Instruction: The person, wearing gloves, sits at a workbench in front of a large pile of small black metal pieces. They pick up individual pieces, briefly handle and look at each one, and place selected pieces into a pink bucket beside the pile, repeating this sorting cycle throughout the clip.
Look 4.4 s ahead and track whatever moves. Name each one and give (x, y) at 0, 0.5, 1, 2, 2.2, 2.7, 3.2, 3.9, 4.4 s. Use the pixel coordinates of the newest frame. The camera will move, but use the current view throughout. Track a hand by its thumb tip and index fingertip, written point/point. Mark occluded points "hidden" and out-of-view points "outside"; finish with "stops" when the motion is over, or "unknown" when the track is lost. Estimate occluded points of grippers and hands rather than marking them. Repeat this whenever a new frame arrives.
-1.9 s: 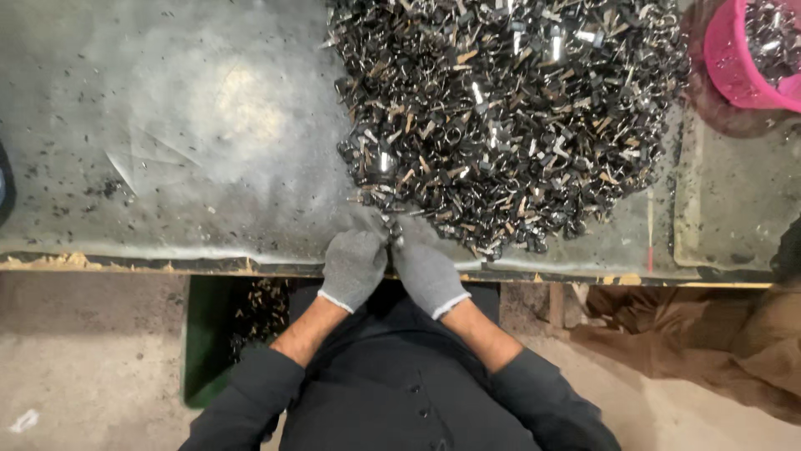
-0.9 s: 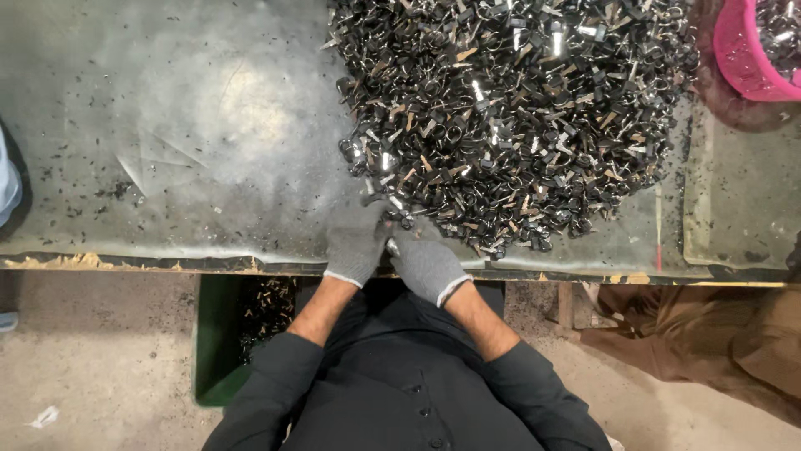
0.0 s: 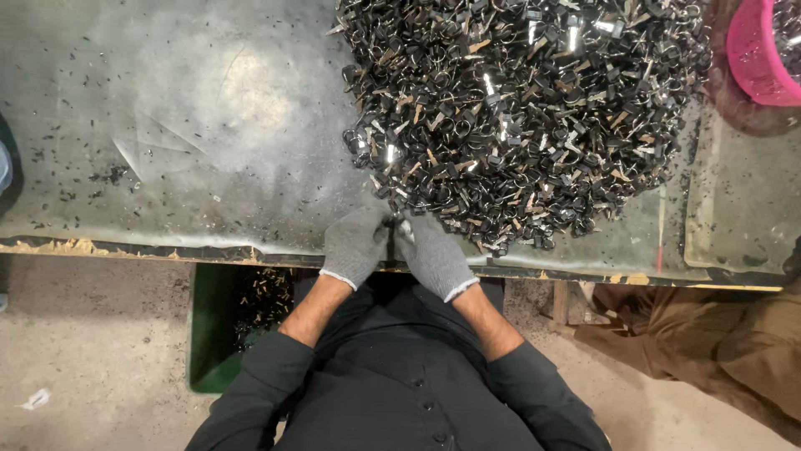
left hand: (384, 228)/(385, 215) (384, 227)/(392, 213) (384, 230)/(386, 221) (378, 230)/(387, 215) (379, 234)/(390, 223) (385, 235)/(373, 235) (385, 238)/(377, 240) (388, 241)/(381, 240) (398, 227)/(404, 207)
right hand: (402, 241)/(410, 214) (406, 245)/(411, 213) (403, 238)/(408, 228) (406, 249)/(409, 225) (402, 240)/(405, 228) (411, 247)/(411, 241) (400, 242)/(411, 234) (408, 238)/(419, 228) (401, 250)/(413, 242)

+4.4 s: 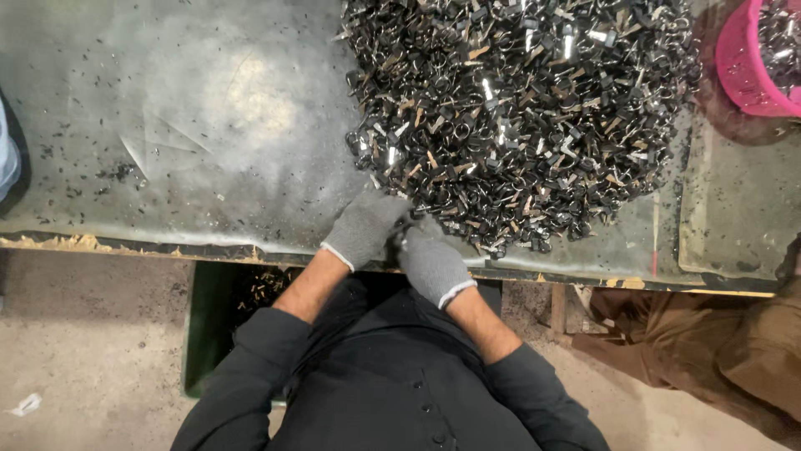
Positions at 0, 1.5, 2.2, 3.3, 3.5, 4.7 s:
left hand: (398, 230)/(404, 210) (376, 235)/(388, 215) (379, 243)/(374, 245) (398, 228)/(396, 214) (396, 228)/(394, 211) (385, 231)/(398, 200)
right hand: (400, 252)/(412, 245) (403, 245)/(408, 240) (413, 248)/(418, 235) (402, 264)/(409, 248) (402, 261)/(407, 249) (409, 240)/(417, 224)

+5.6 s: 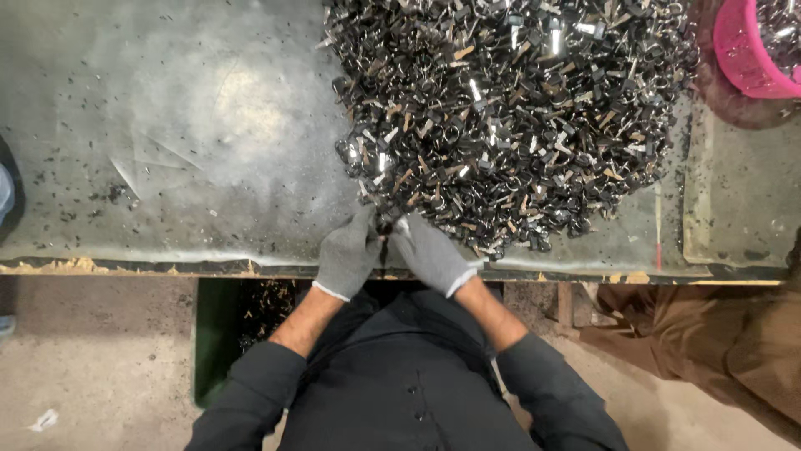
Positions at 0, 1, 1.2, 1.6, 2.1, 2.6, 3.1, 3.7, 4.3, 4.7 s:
left hand: (377, 237)/(379, 216) (383, 251)/(370, 254) (385, 237)/(385, 225) (382, 237)/(379, 221) (379, 229)/(386, 214) (380, 225)/(384, 217) (375, 233)/(385, 218) (373, 240)/(384, 224) (380, 242)/(378, 231) (374, 243)/(390, 226)
right hand: (393, 240)/(401, 229) (405, 258)/(412, 229) (398, 273)/(400, 250) (401, 253)/(407, 221) (403, 244)/(403, 229) (404, 239)/(403, 224) (403, 241)/(407, 223) (400, 247)/(399, 239) (398, 244)/(403, 218) (402, 252)/(400, 242)

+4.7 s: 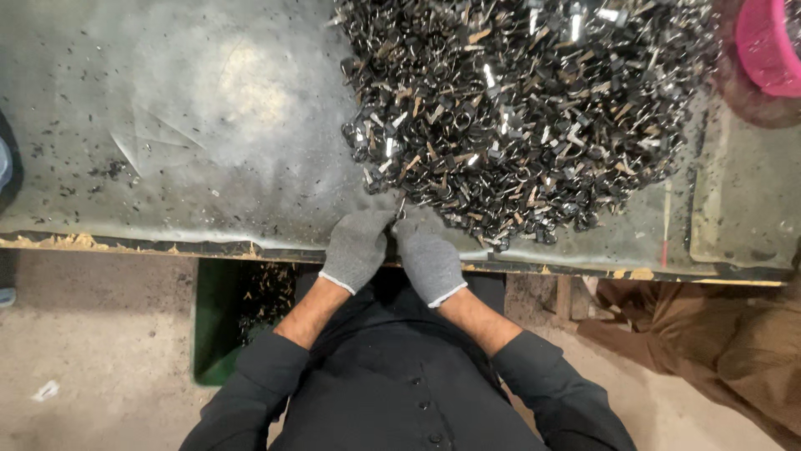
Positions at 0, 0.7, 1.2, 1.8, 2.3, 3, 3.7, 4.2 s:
small black-headed metal key: (397, 215) (365, 220) hidden hidden hidden hidden hidden hidden
left hand: (377, 231)/(394, 214) (362, 232)/(362, 218) (385, 219)/(387, 203) (379, 221)/(382, 205) (379, 219)/(383, 212) (379, 220)/(382, 202) (379, 231)/(372, 230) (365, 237)/(351, 222)
right hand: (405, 240)/(403, 230) (395, 237)/(404, 214) (406, 239)/(409, 213) (388, 236)/(399, 229) (404, 228)/(407, 214) (404, 238)/(403, 235) (402, 239)/(410, 223) (407, 232)/(409, 209)

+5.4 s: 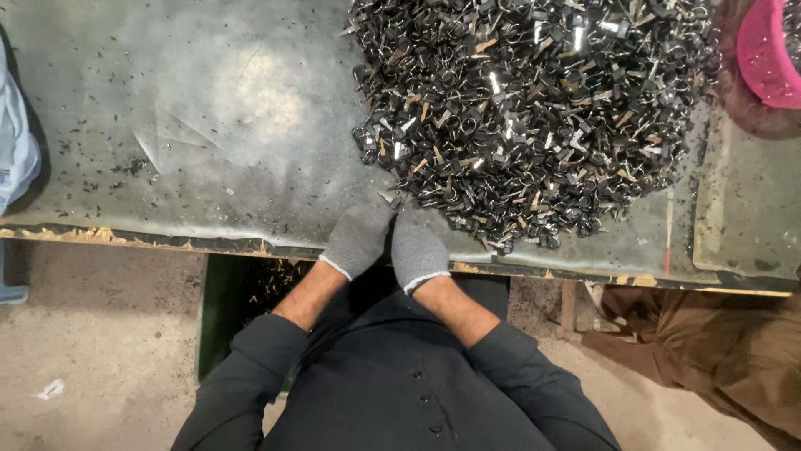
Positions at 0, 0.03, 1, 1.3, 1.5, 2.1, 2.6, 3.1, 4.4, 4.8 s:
small black-headed metal key: (397, 208) (396, 209) (397, 217) (398, 217) (393, 218) (395, 216) (397, 225) (399, 219) hidden hidden
left hand: (388, 219)/(394, 208) (388, 219)/(393, 208) (390, 227)/(390, 223) (392, 228)/(392, 220) (387, 227)/(391, 208) (383, 225)/(391, 208) (387, 232)/(382, 225) (384, 233)/(395, 221) (383, 209)/(386, 193) (380, 230)/(379, 208)
right hand: (404, 229)/(406, 201) (404, 229)/(407, 205) (413, 235)/(421, 214) (411, 232)/(416, 215) (412, 238)/(413, 223) (409, 241)/(409, 231) (412, 244)/(413, 219) (412, 249)/(414, 233) (405, 250)/(401, 226) (395, 236)/(396, 222)

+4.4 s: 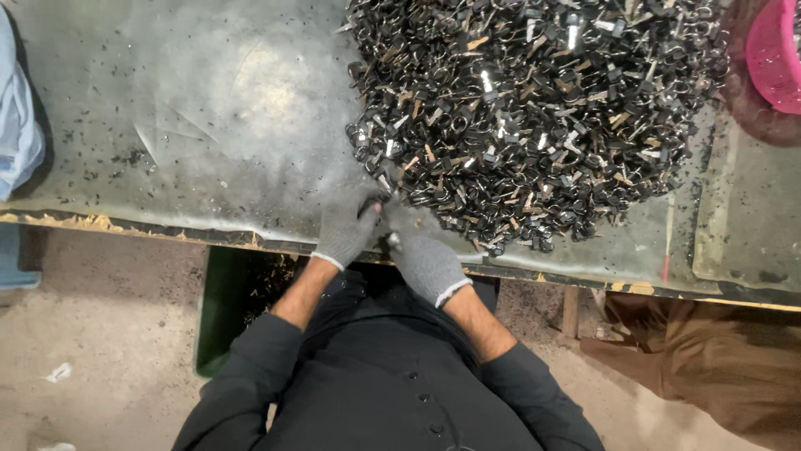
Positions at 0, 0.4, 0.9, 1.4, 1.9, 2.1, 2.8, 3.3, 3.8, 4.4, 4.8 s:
small black-headed metal key: hidden (378, 215) (389, 208) (391, 212) (392, 214) (393, 224) (391, 219) hidden hidden hidden hidden
left hand: (378, 207)/(381, 191) (375, 228)/(375, 206) (377, 224)/(381, 214) (377, 225)/(385, 210) (379, 229)/(380, 218) (383, 230)/(373, 228) (384, 237)/(379, 238) (393, 213)/(400, 193) (388, 224)/(385, 213) stops
right hand: (400, 249)/(397, 225) (389, 234)/(391, 220) (397, 234)/(400, 221) (402, 233)/(410, 225) (400, 231)/(407, 227) (409, 249)/(416, 241) (404, 240)/(411, 237) (389, 254)/(397, 237) (409, 235)/(416, 228) (410, 229)/(412, 221) (398, 241)/(404, 239)

